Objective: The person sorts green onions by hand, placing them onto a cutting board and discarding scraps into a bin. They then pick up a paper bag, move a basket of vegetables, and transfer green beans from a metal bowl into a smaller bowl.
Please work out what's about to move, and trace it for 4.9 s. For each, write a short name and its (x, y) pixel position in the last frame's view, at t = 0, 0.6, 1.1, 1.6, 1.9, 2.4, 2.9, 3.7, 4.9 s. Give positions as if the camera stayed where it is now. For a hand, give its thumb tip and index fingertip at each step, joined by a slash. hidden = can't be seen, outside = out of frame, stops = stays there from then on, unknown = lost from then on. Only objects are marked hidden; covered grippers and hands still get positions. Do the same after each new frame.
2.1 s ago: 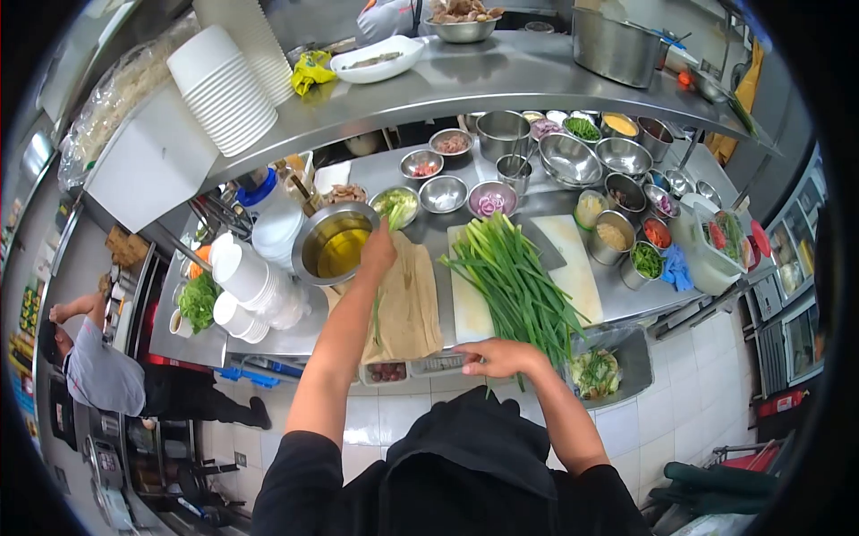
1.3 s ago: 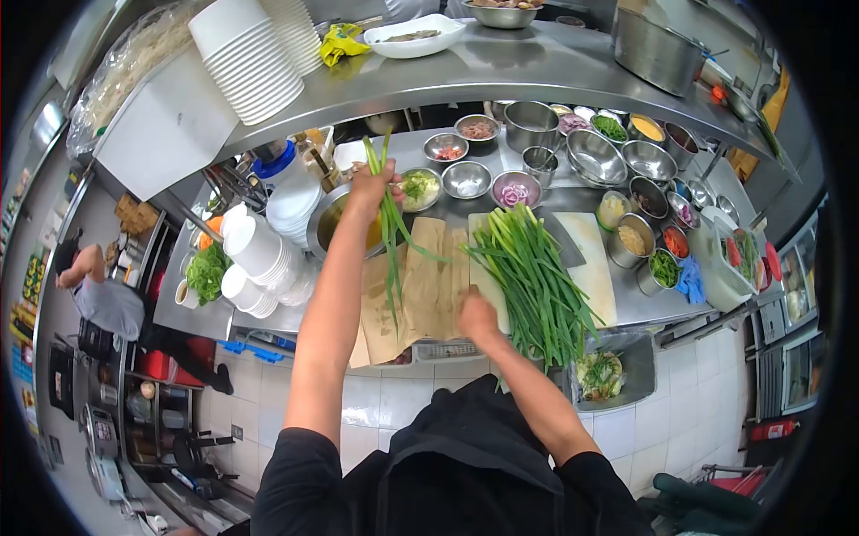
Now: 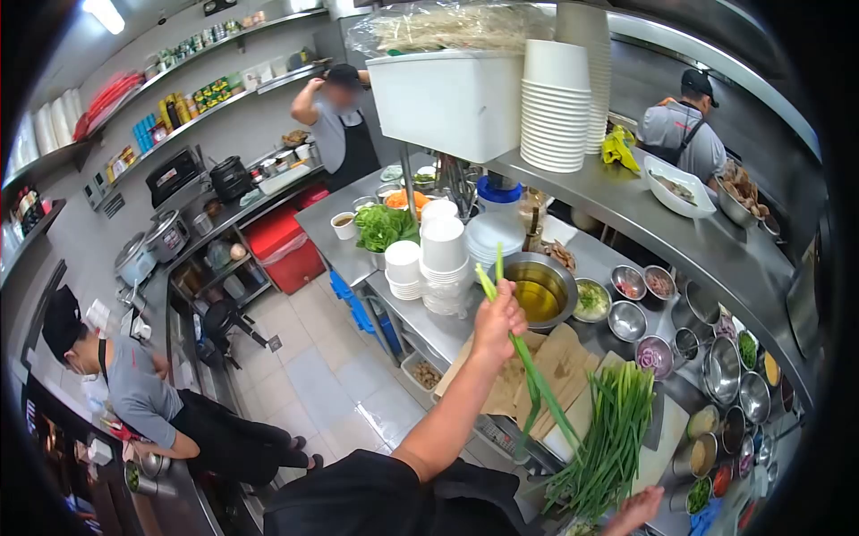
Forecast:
small bunch of green onion stalks: (526, 359) (611, 423) hidden hidden hidden hidden hidden hidden hidden
brown paper bag: (530, 375) (530, 375) (510, 366) (465, 393) (444, 414) (357, 434) (403, 442) (496, 525) (543, 533)
left hand: (499, 281)/(511, 288) (646, 372)/(646, 379) (467, 373)/(450, 354) (415, 416)/(418, 400) (428, 425)/(437, 415) (366, 437)/(365, 429) (410, 449)/(415, 443) outside outside
right hand: (661, 488)/(650, 490) outside (514, 524)/(518, 522) (526, 410)/(537, 394) (421, 447)/(422, 434) (567, 330)/(570, 325) (516, 375)/(515, 373) outside outside

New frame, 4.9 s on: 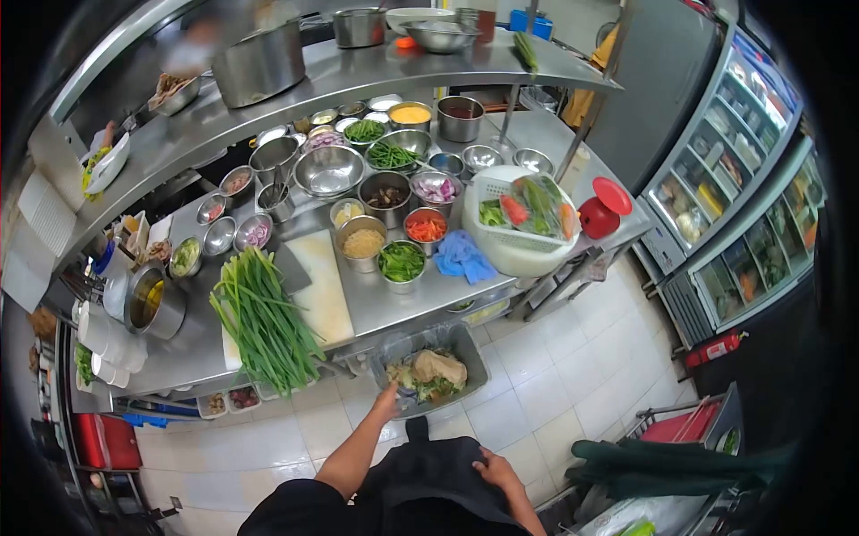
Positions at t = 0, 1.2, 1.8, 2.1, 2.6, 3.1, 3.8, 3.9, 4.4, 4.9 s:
metal strainer with handle: (399, 150) (399, 150) hidden hidden hidden (480, 147) (521, 125) (518, 125) hidden hidden
green beans: (391, 155) (391, 155) hidden hidden hidden (485, 147) (509, 168) (509, 168) (505, 174) (507, 176)
small steel bowl: (482, 159) (482, 159) (492, 163) (497, 164) (506, 167) (513, 161) (513, 164) (512, 164) (508, 167) (508, 169)
left hand: (390, 378)/(393, 388) (326, 430)/(332, 435) (364, 253)/(366, 274) (364, 160)/(365, 165) (371, 141)/(368, 144) (449, 139)/(442, 135) (501, 138)/(499, 140) (498, 134)/(497, 134) (422, 138)/(412, 137) (380, 175)/(374, 176)
right hand: (474, 461)/(484, 444) (425, 368)/(415, 356) (517, 152)/(516, 143) (517, 118)/(518, 114) (535, 172)/(524, 170) (519, 122)/(519, 125) (527, 154)/(529, 152) (530, 157)/(526, 151) (535, 160)/(532, 161) (529, 167)/(526, 161)

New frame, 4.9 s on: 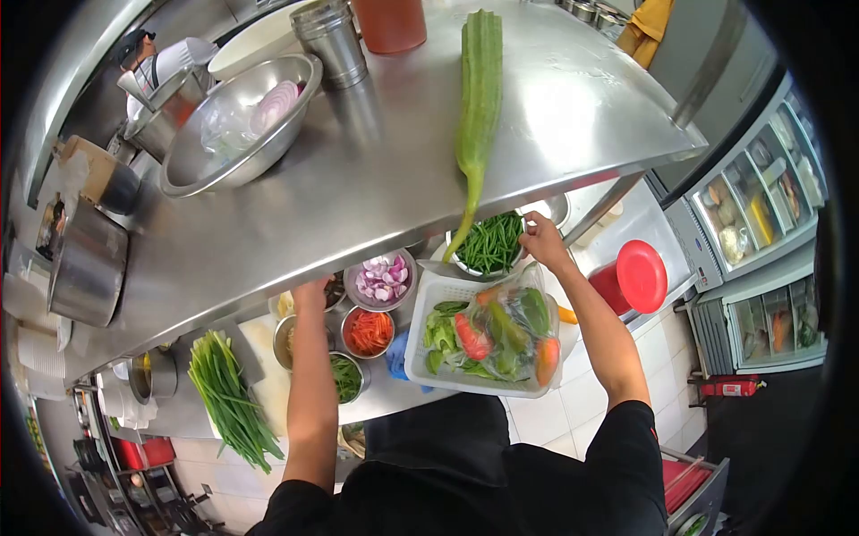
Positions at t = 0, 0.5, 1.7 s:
green beans: (489, 243) (406, 228) (195, 481)
small steel bowl: (486, 241) (420, 220) (200, 463)
left hand: (310, 258)/(308, 253) (260, 435)/(259, 431) outside
right hand: (522, 235)/(519, 221) (456, 184)/(450, 173) (206, 463)/(203, 447)

